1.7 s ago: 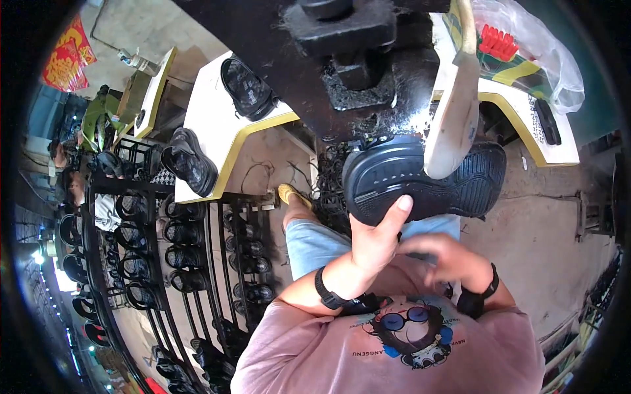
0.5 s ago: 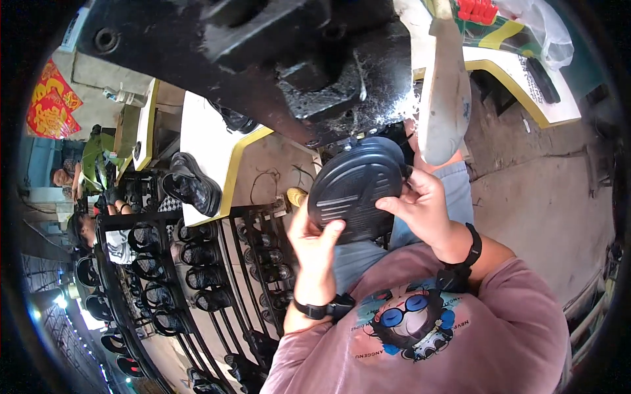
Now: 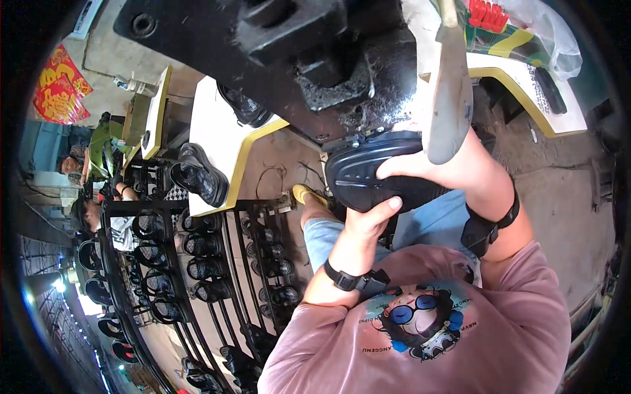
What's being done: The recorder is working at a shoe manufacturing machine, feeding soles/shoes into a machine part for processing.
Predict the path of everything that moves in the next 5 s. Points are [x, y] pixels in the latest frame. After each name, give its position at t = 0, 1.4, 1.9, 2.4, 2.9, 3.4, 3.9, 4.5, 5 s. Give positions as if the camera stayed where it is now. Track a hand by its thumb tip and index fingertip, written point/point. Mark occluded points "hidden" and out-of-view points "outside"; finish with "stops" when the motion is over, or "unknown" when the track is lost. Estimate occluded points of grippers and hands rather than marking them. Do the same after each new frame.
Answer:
black sandal: [389, 171] [376, 176] [367, 189] [214, 133] stops
black sandal: [245, 104] [245, 104] [245, 104] [245, 104] [276, 183] [430, 177] [406, 161] [355, 176] [387, 176]
left hand: [397, 205]/[384, 161] [368, 191]/[348, 170] [322, 189]/[307, 169] [240, 153]/[236, 137] [344, 231]/[343, 212] [421, 192]/[415, 168] [332, 207]/[337, 173] [337, 193]/[324, 153] [388, 203]/[377, 167]
right hand: [383, 174]/[399, 121] [378, 205]/[399, 163] [385, 198]/[393, 156] [389, 186]/[389, 159] [364, 207]/[364, 173] [437, 263]/[447, 236] [468, 181]/[455, 139] [345, 215]/[346, 178] [377, 180]/[397, 148]

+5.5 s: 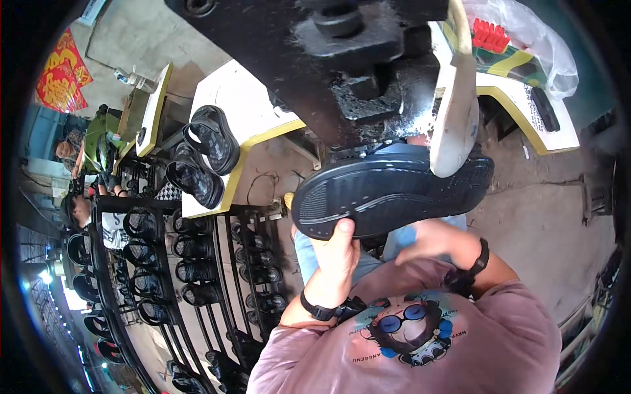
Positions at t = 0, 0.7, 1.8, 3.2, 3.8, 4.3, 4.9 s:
black sandal: [392, 190] [369, 184] [231, 109] [243, 117] stops
black sandal: [267, 79] [267, 79] [267, 79] [425, 181] [340, 193] [362, 197] [375, 180]
left hand: [346, 221]/[330, 190] [368, 200]/[355, 174] [248, 145]/[249, 119] [392, 205]/[381, 174] [206, 220]/[199, 177] [342, 229]/[324, 199] [384, 209]/[371, 172]
right hand: [401, 257]/[396, 229] [353, 223]/[346, 185] [383, 217]/[380, 185] [510, 211]/[482, 173] [386, 219]/[381, 181] [384, 214]/[388, 190] [374, 182]/[402, 137]

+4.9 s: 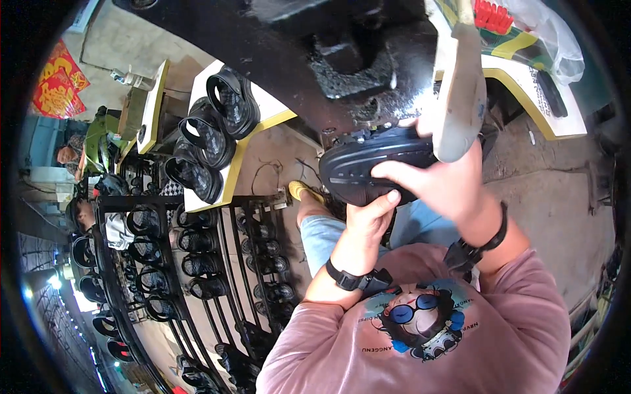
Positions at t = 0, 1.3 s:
left hand: [393, 196]/[379, 157] [375, 187]/[351, 162]
right hand: [383, 167]/[413, 120] [369, 200]/[400, 144]

